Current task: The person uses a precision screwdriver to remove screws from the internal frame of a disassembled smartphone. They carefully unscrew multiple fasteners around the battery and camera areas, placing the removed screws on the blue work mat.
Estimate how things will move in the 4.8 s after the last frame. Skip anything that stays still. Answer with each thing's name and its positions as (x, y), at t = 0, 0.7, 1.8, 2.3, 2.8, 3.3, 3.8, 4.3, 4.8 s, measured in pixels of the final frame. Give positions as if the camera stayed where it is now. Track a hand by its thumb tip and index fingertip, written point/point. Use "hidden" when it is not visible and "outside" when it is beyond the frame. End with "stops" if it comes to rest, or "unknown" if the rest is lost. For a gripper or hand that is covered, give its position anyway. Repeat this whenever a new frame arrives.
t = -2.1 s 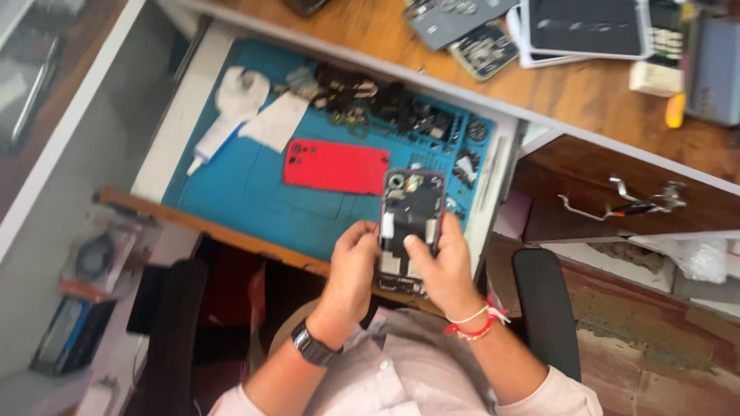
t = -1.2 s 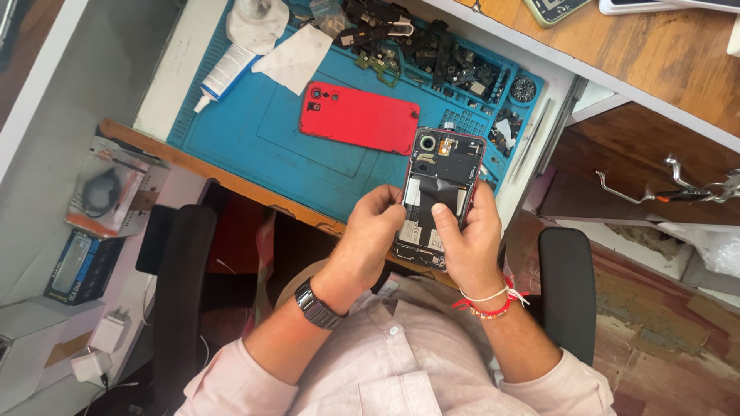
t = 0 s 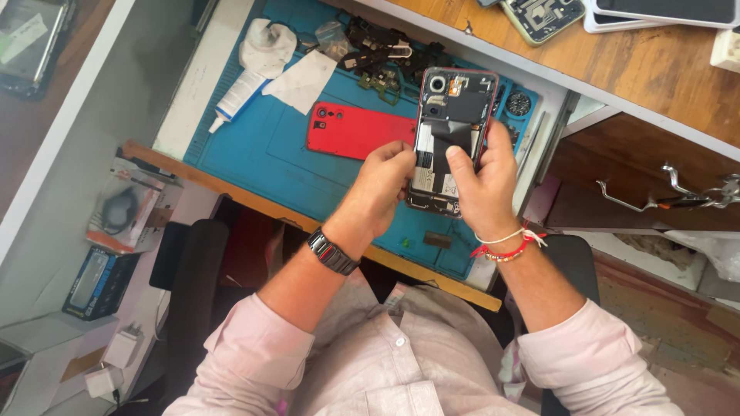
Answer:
opened smartphone with exposed internals: (452, 141) (467, 138) (478, 132) (478, 133) (468, 140) (482, 135) (355, 222) (394, 223) (394, 232)
silver-blue precision screwdriver: hidden hidden hidden hidden hidden hidden (452, 152) (465, 161) (470, 174)
left hand: (413, 158)/(419, 164) (425, 161)/(411, 160) (387, 165)/(372, 193) (474, 218)/(457, 214) (662, 318)/(595, 285) (483, 192)/(497, 150) (332, 195)/(359, 175) (353, 168)/(407, 159) (364, 168)/(413, 157)
right hand: (450, 147)/(464, 120) (460, 146)/(479, 116) (483, 136)/(491, 105) (483, 141)/(491, 108) (476, 144)/(486, 113) (474, 148)/(481, 119) (431, 168)/(446, 150) (468, 159)/(481, 120) (449, 186)/(511, 143)

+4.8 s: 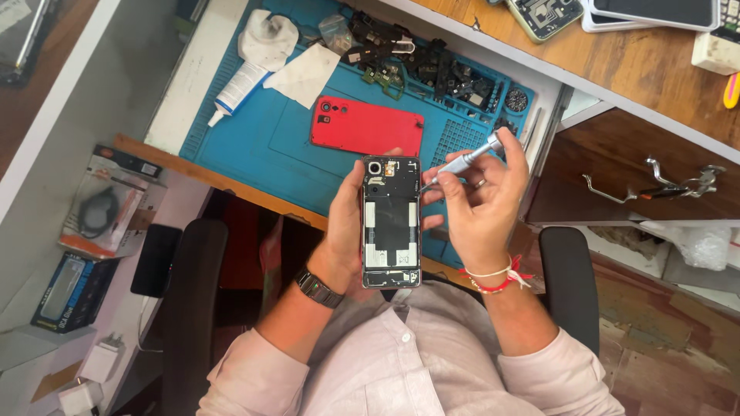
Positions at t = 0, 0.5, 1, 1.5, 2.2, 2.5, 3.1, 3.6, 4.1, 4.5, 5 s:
opened smartphone with exposed internals: (391, 222) (385, 212) (386, 209) (382, 208) (381, 209) (382, 207) (372, 207) (328, 166) (380, 187) (380, 175) (380, 175)
silver-blue precision screwdriver: (464, 162) (440, 174) (429, 175) (428, 168) (425, 161) (428, 156) (443, 98) (410, 144) (472, 122) (458, 161) (444, 163)
red phone back cover: (368, 127) (368, 127) (368, 127) (368, 127) (368, 127) (368, 127) (368, 127) (369, 122) (380, 112) stops
left hand: (359, 160)/(407, 148) (353, 158)/(397, 148) (358, 154)/(402, 145) (352, 154)/(397, 144) (349, 155)/(394, 143) (348, 155)/(391, 142) (327, 162)/(380, 147) (346, 144)/(351, 127) (400, 195)/(419, 164) (367, 191)/(371, 183) (361, 222)/(357, 226)
right hand: (444, 174)/(502, 130) (421, 187)/(458, 142) (436, 179)/(444, 149) (448, 167)/(443, 145) (440, 165)/(440, 132) (431, 179)/(446, 130) (425, 104)/(428, 98) (405, 164)/(405, 112) (457, 138)/(458, 123) (450, 177)/(451, 163) (441, 180)/(446, 160)

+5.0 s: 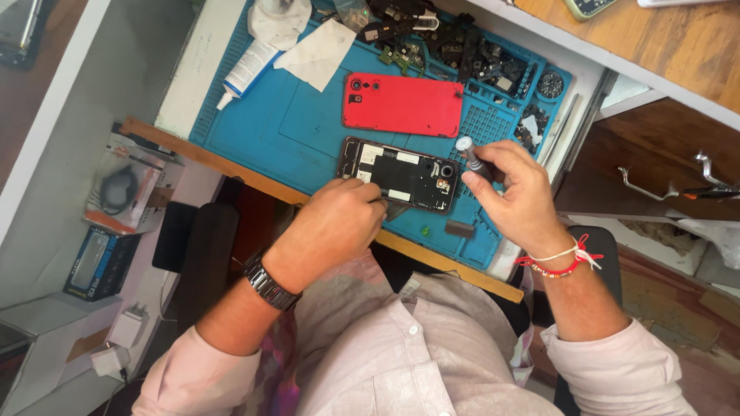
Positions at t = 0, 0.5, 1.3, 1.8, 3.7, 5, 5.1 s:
silver-blue precision screwdriver: (472, 158) (507, 139) (456, 185) (485, 179) (509, 181) (502, 185) (501, 187)
black smartphone: (175, 237) (175, 237) (175, 237) (175, 237) (175, 215) hidden hidden
left hand: (378, 218)/(373, 221) (370, 267)/(361, 262) (178, 269)/(173, 277) (196, 260)/(167, 264) (208, 228)/(164, 225) (381, 101)/outside (381, 104)/(363, 5)
right hand: (468, 177)/(474, 155) (493, 145)/(525, 113) (463, 192)/(465, 182) (483, 185)/(498, 167) (497, 194)/(542, 173) (491, 192)/(523, 176) (500, 193)/(519, 179)

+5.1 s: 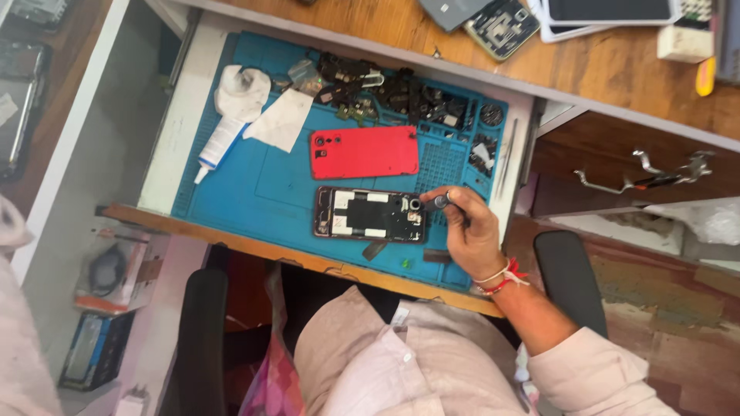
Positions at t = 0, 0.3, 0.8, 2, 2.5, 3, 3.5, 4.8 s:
silver-blue precision screwdriver: (436, 202) (432, 205) (427, 209) (420, 178) (416, 184) (418, 183) (421, 181) (420, 173)
left hand: (308, 155)/(275, 84) (301, 156)/(261, 85) (314, 153)/(265, 102) (386, 238)/(376, 193) (382, 213)/(341, 160) (384, 152)/(385, 142) (391, 141)/(391, 134) (311, 312)/(312, 310)
right hand: (439, 208)/(446, 192) (424, 211)/(444, 194) (423, 215)/(442, 198) (419, 189)/(420, 163) (426, 190)/(422, 169) (423, 189)/(420, 165) (412, 201)/(423, 164) (425, 187)/(430, 149)

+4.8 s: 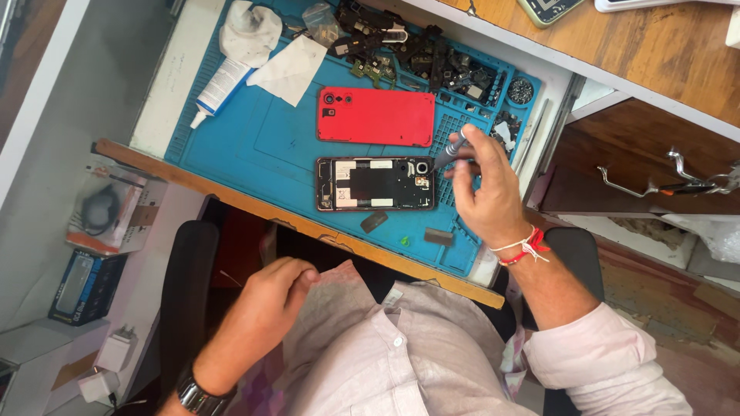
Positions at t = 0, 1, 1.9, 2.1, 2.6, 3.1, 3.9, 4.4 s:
silver-blue precision screwdriver: (451, 150) (466, 120) (450, 143) (447, 148) (439, 154) (444, 143) (453, 140) (440, 142)
left hand: (312, 276)/(313, 275) (342, 294)/(340, 285) (367, 213)/(358, 201) (364, 214)/(356, 205) (363, 213)/(357, 205) (370, 217)/(356, 210) (516, 262)/(537, 240) (402, 170)/(398, 164)
right hand: (453, 166)/(468, 125) (450, 138)/(484, 92) (435, 152)/(461, 128) (445, 150)/(463, 129) (436, 157)/(447, 140) (448, 147)/(451, 123) (458, 147)/(465, 118) (443, 151)/(447, 122)

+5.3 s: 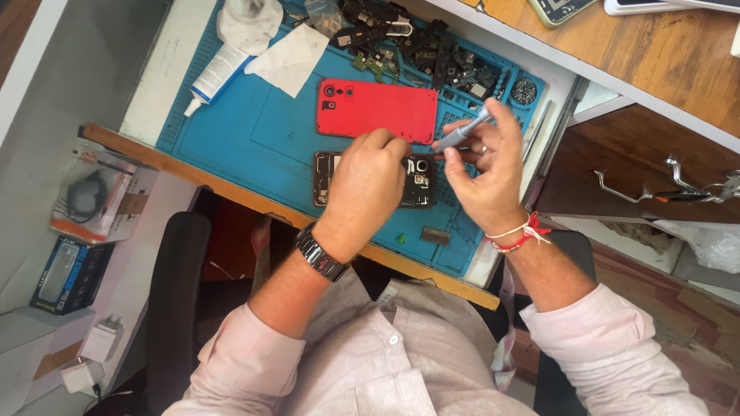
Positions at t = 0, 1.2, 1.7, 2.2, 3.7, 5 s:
silver-blue precision screwdriver: (461, 133) (422, 149) (438, 141) (428, 144) (428, 139) (400, 142)
left hand: (399, 162)/(405, 154) (371, 175)/(366, 163) (373, 175)/(366, 162) (372, 175)/(366, 160) (380, 167)/(361, 168) (374, 172)/(368, 160)
right hand: (446, 152)/(487, 102) (424, 149)/(427, 134) (433, 147)/(447, 124) (434, 142)/(427, 126) (432, 149)/(437, 116) (396, 150)/(404, 128)

